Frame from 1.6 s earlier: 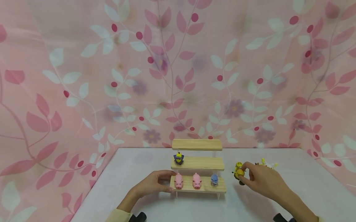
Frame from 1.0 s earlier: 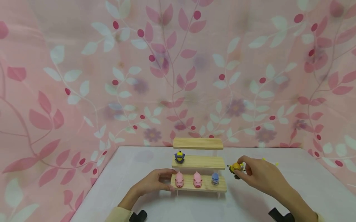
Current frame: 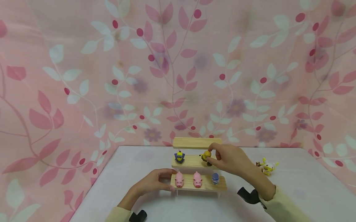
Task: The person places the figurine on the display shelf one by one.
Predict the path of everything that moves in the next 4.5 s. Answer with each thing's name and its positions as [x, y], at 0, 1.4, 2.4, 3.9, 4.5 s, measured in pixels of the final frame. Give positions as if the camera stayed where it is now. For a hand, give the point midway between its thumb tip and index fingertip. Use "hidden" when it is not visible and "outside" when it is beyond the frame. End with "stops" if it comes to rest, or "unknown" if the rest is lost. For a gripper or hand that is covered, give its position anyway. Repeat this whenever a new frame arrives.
yellow figurine with dark pan: [206, 157] [195, 157] stops
right hand: [207, 158] [195, 158] [210, 167] [246, 179] [251, 178]

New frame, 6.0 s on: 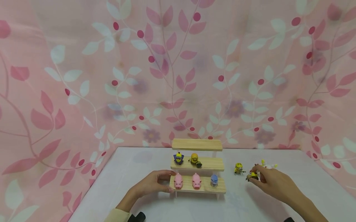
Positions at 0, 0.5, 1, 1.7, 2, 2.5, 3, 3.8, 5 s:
yellow figurine with black mask: [253, 176] [248, 169] [239, 162] [220, 158] [216, 159] stops
right hand: [250, 179] [245, 172] [236, 164] [218, 159] [214, 159] [213, 159] [212, 159] [227, 164] [236, 168]

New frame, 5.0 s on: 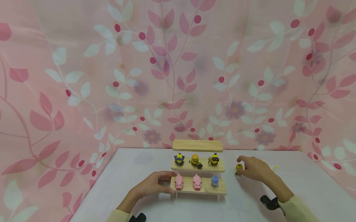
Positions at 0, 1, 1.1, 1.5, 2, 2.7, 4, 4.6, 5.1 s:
yellow and gray figurine: [239, 168] [240, 170] [240, 169] [239, 165] [235, 161] [219, 150] [182, 137] [178, 140] [178, 140]
right hand: [237, 169] [240, 172] [241, 172] [239, 169] [235, 163] [219, 153] [180, 139] [178, 140] [177, 141]

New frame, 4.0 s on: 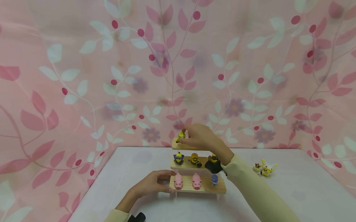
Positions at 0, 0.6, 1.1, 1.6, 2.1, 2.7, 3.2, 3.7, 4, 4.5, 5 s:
right hand: [179, 138] [177, 140] [176, 140] [176, 140] [175, 139] [186, 143] [198, 153] [215, 160] [225, 164] [241, 168] [250, 172]

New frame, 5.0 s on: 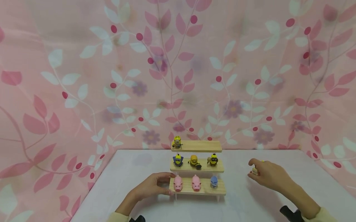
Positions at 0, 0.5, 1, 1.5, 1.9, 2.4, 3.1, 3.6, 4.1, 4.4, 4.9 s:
cream figurine with brown hat: [255, 171] [256, 170] [256, 169] [256, 170] [256, 169] [252, 166] [239, 159] [230, 151] [215, 145] [205, 142] [195, 140]
right hand: [249, 173] [254, 170] [256, 170] [256, 170] [256, 170] [252, 167] [240, 158] [230, 150] [215, 144] [205, 140] [194, 138]

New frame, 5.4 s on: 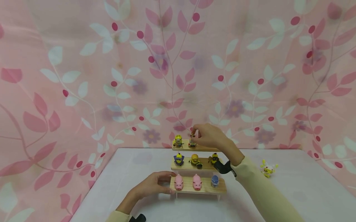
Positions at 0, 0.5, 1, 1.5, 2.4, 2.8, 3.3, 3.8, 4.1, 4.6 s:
right hand: [190, 139] [191, 139] [195, 137] [203, 143] [227, 159] [236, 164] [252, 168] [262, 169] [264, 167] [267, 170]

